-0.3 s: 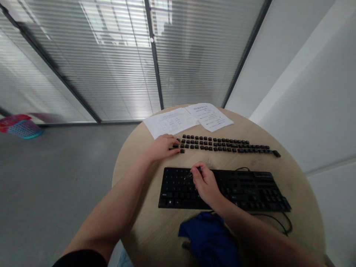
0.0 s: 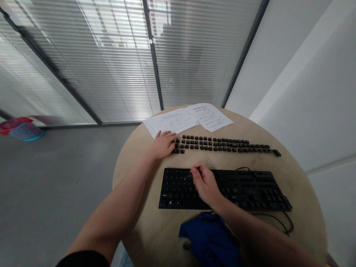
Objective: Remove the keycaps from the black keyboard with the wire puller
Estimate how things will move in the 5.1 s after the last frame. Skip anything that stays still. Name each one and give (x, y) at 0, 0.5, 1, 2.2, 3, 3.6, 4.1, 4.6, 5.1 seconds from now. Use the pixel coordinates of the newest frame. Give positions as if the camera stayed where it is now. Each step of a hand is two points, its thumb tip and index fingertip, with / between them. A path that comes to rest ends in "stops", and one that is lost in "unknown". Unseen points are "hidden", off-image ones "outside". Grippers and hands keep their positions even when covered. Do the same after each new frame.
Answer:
wire keycap puller: (196, 171) (195, 171) (195, 171) (196, 170) (196, 170) (197, 172) (197, 173) (199, 175) (196, 179)
left hand: (173, 144)/(179, 139) (174, 146)/(180, 141) (175, 148)/(182, 140) (167, 138)/(170, 136) (170, 140)/(173, 140) (189, 160)/(183, 166) (197, 169)/(194, 172) (197, 170)/(194, 173) (197, 170)/(198, 173)

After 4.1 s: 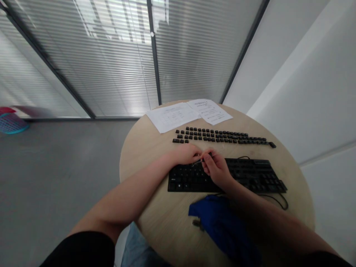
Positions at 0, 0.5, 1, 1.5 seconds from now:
wire keycap puller: (205, 157) (205, 161) (202, 164) (201, 168)
right hand: (205, 154)/(203, 161) (198, 164)/(199, 169) (197, 167)/(199, 172) (193, 173)/(196, 176)

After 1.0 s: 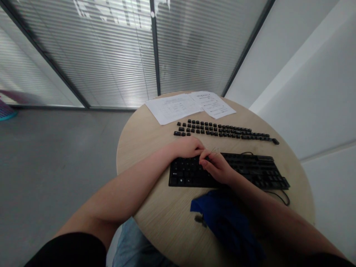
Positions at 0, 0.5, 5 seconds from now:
left hand: (203, 152)/(203, 155) (203, 151)/(205, 154) (192, 136)/(194, 133)
right hand: (200, 160)/(202, 165) (195, 166)/(199, 170) unknown

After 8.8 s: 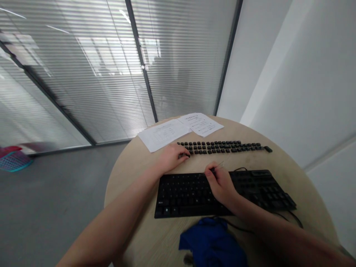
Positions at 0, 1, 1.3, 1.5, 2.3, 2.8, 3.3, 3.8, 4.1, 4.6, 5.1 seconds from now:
left hand: (187, 157)/(189, 157) (187, 160)/(188, 160) (186, 159)/(186, 159) (187, 159)/(185, 158) (182, 159)/(183, 157) (187, 160)/(188, 158) (185, 160)/(189, 158) (188, 160)/(188, 160) (187, 160)/(187, 160) (187, 163)/(183, 165) (203, 175)/(197, 177)

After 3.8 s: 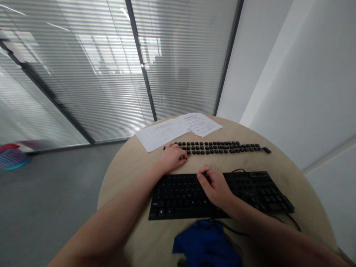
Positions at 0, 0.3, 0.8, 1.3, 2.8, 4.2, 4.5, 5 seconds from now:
wire keycap puller: (205, 173) (205, 173) (206, 173) (207, 174) (198, 182) (208, 168) stops
black keycap: hidden hidden hidden hidden hidden (197, 173) (194, 173) (188, 164)
left hand: (185, 160)/(185, 160) (184, 160)/(184, 160) (184, 163)/(180, 165) (200, 176)/(194, 178) (197, 178)/(192, 180) (196, 177)/(196, 175) (194, 177)/(194, 175) (187, 170)/(184, 167)
right hand: (198, 174)/(198, 179) (198, 174)/(198, 179) (199, 174)/(199, 179) (200, 176)/(201, 183) (192, 188)/(194, 193) (204, 168)/(203, 172) (203, 168)/(203, 174) (205, 166)/(204, 170)

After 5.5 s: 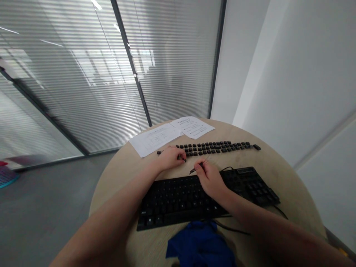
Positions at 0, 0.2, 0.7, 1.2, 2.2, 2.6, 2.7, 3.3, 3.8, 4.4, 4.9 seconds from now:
wire keycap puller: (198, 166) (197, 166) (197, 168) (197, 169) (192, 183) (189, 190) (190, 187) (198, 171) (196, 172) (195, 168) (205, 157)
black keycap: hidden hidden hidden hidden hidden hidden hidden (186, 177) (186, 176) (184, 173) (186, 155)
left hand: (182, 161)/(184, 161) (181, 162)/(183, 161) (180, 160)/(181, 158) (184, 177)/(185, 172) (187, 181)/(191, 181) (186, 181)/(190, 180) (186, 181)/(190, 181) (184, 174)/(188, 171) (184, 178)/(185, 177) (182, 177)/(184, 174) (184, 158)/(187, 156)
right hand: (195, 164)/(194, 169) (194, 164)/(194, 169) (194, 165)/(194, 170) (194, 166)/(194, 171) (185, 191)/(189, 196) (182, 197)/(187, 201) (183, 194)/(187, 199) (192, 172)/(193, 178) (191, 172)/(190, 176) (191, 169)/(191, 172) (207, 151)/(204, 156)

